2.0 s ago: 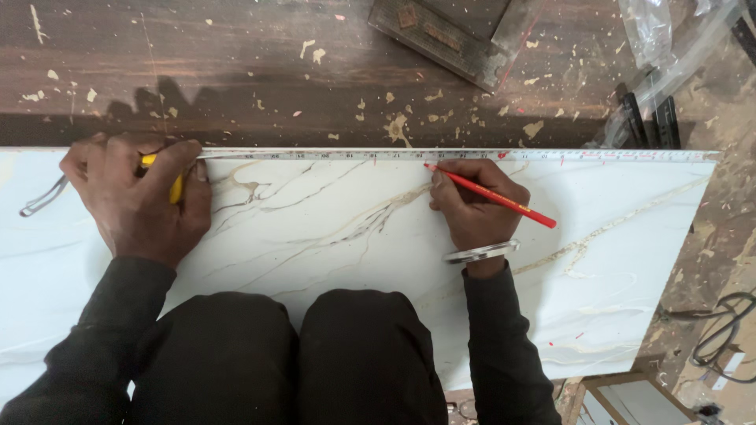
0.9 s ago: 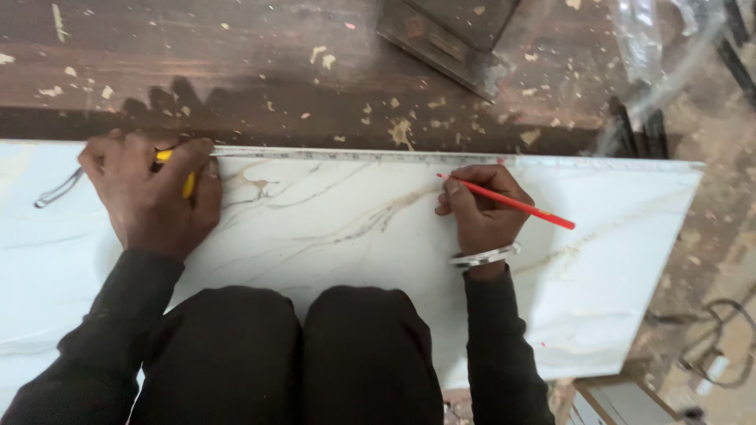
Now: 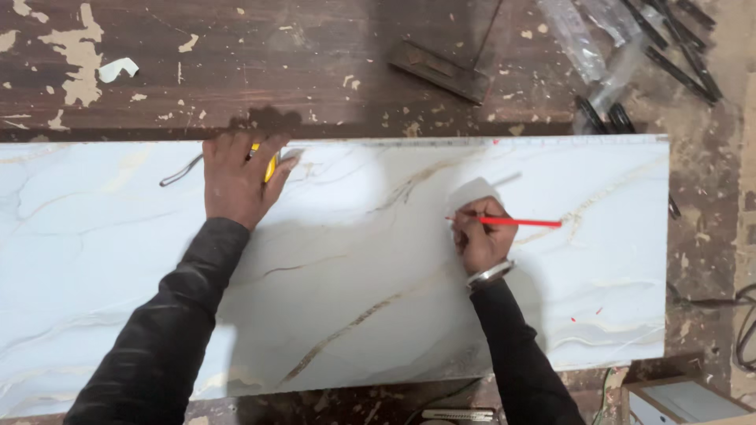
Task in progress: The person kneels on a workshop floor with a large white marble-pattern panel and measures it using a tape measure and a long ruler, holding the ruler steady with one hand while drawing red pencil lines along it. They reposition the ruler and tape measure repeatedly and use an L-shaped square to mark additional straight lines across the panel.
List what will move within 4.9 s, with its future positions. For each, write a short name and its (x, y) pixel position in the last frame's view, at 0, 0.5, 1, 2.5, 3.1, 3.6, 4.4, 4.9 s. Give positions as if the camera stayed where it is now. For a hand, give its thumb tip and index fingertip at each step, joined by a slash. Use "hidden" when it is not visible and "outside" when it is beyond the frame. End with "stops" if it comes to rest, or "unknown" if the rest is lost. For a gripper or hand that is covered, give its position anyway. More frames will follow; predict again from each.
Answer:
yellow tape measure: (266, 162) (314, 274) (232, 403) (361, 419) (203, 369) (141, 382) (50, 394) (53, 398)
red pencil: (506, 221) (545, 395) (500, 382) outside (692, 346) (596, 413) outside (318, 392)
left hand: (297, 161)/(286, 129) (348, 278)/(315, 223) (253, 399)/(233, 376) outside/(366, 392) (216, 347)/(221, 325) (163, 372)/(161, 348) (93, 374)/(80, 365) (89, 376)/(78, 371)
right hand: (463, 210)/(464, 213) (499, 369)/(500, 367) (466, 354)/(454, 343) (379, 421)/(382, 398) (662, 305)/(668, 305) (582, 339)/(565, 298) (314, 413)/(312, 407) (280, 372)/(285, 368)

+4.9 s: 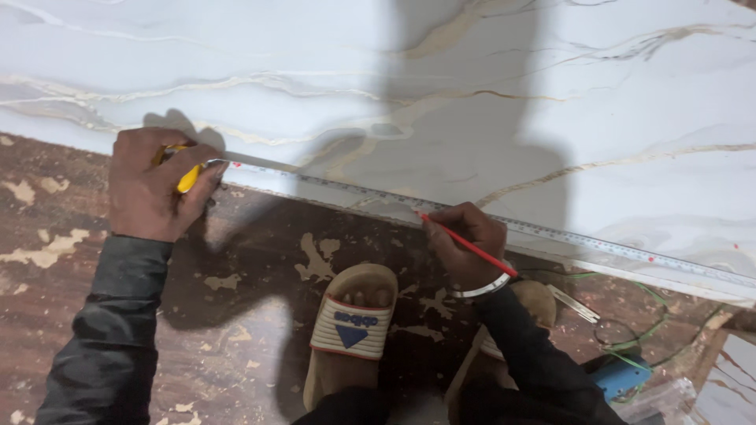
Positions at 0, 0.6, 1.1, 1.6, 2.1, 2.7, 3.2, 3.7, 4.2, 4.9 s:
yellow tape measure: (185, 172) (185, 172) (183, 174) (184, 168) (72, 121) (60, 121) (60, 123) (67, 121) outside outside
red pencil: (468, 244) (469, 240) (468, 239) (486, 236) (342, 193) (327, 188) (329, 190) (343, 183) (303, 106) (118, 127)
left hand: (222, 164)/(212, 154) (223, 165)/(211, 151) (221, 165)/(211, 153) (219, 157)/(213, 138) (135, 113)/(122, 92) (117, 121)/(100, 101) (117, 120)/(98, 99) (124, 116)/(108, 98) outside outside
right hand: (428, 217)/(431, 215) (429, 211)/(431, 211) (432, 216)/(436, 216) (443, 218)/(441, 218) (295, 182)/(300, 172) (288, 172)/(292, 168) (290, 172)/(294, 168) (299, 173)/(303, 170) (262, 141)/(268, 136) (65, 112)/(53, 104)

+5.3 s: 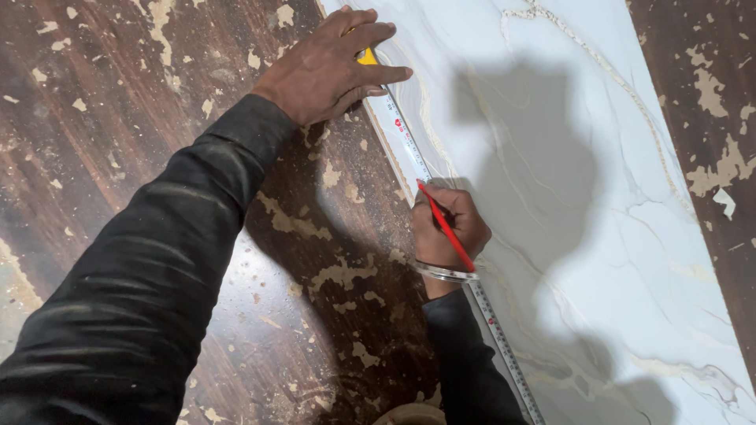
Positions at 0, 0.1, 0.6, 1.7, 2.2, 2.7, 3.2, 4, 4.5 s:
yellow tape measure: (366, 57) (366, 56) (367, 57) (374, 59) (523, 310) outside (420, 391) (452, 407) (452, 407)
red pencil: (446, 226) (447, 224) (449, 224) hidden hidden outside outside outside outside
left hand: (390, 96)/(416, 69) (389, 95)/(417, 68) (389, 84)/(435, 61) (396, 89)/(430, 67) (603, 419)/(638, 384) outside (424, 397)/(436, 364) (328, 392)/(328, 356) (457, 391)/(467, 389)
right hand: (425, 183)/(433, 178) (426, 181)/(434, 178) (424, 181)/(431, 177) outside outside outside outside outside outside

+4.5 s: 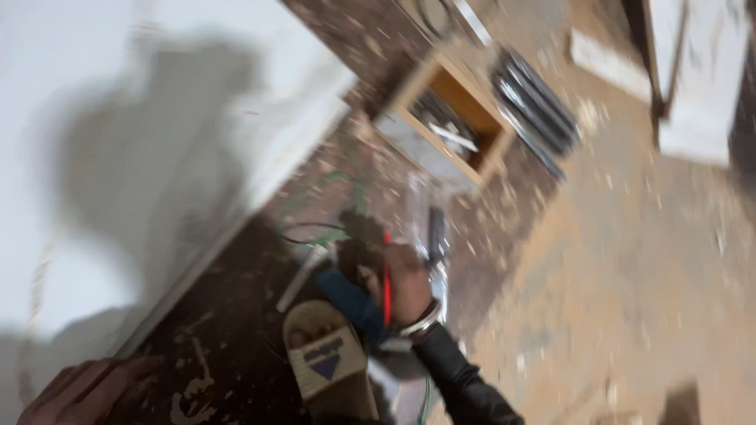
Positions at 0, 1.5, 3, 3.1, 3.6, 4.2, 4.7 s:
red pencil: (387, 281) (154, 151) (193, 159) (190, 218) (98, 399) (83, 406) outside
L-shaped metal try square: outside outside outside outside (17, 330) (32, 328) (33, 328)
left hand: (143, 394)/(150, 364) outside outside outside outside outside outside
right hand: (360, 279)/(369, 251) (128, 184)/(89, 133) (142, 165)/(131, 151) (132, 224)/(117, 212) (40, 411)/(40, 415) outside outside

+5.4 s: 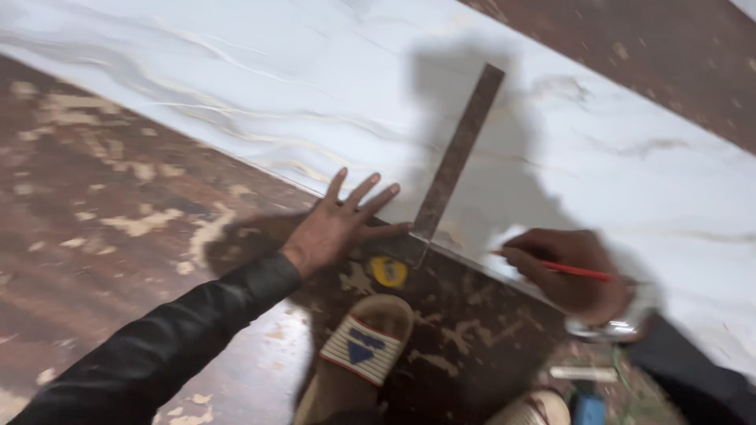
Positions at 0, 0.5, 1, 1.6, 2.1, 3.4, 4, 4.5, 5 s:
red pencil: (555, 266) (403, 195) (371, 209) (376, 205) (376, 222) (265, 136) (262, 141) (275, 87) (259, 217)
L-shaped metal try square: (445, 179) (346, 131) (344, 127) (344, 127) (347, 128) (223, 63) (231, 66) (228, 67) (234, 71)
left hand: (346, 217)/(408, 222) (233, 162)/(309, 176) (235, 158)/(311, 173) (228, 158)/(310, 174) (231, 160)/(311, 173) (123, 97)/(198, 109) (131, 104)/(201, 113) (140, 107)/(198, 114) (138, 104)/(199, 113)
right hand: (507, 259)/(505, 252) (369, 193)/(369, 197) (348, 198)/(344, 193) (352, 193)/(348, 187) (346, 199)/(346, 198) (234, 126)/(236, 122) (237, 136)/(234, 128) (243, 80)/(243, 77) (238, 216)/(229, 209)

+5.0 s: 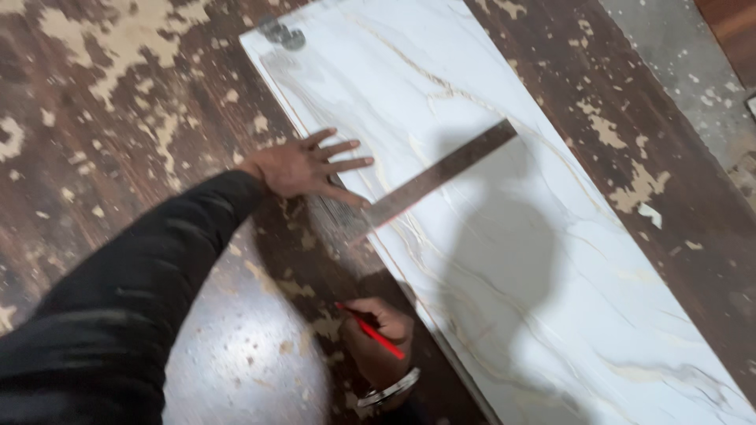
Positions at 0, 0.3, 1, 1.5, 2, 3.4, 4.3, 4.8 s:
red pencil: (371, 331) (496, 355) (445, 287) (422, 235) (470, 204) outside (484, 364) (466, 365)
L-shaped metal try square: (417, 189) (414, 183) (410, 181) (414, 184) (411, 186) (477, 284) (480, 281) (484, 281)
left hand: (321, 166)/(366, 202) (320, 169)/(372, 200) (309, 167)/(370, 193) (313, 168)/(367, 196) (314, 163)/(365, 195) (375, 258)/(432, 298) (367, 253)/(431, 296) (365, 258)/(430, 297)
right hand: (352, 317)/(349, 306) (465, 328)/(463, 322) (424, 269)/(425, 260) (404, 221)/(404, 215) (446, 184)/(446, 181) (576, 403)/(569, 395) (467, 344)/(466, 337) (450, 346)/(449, 340)

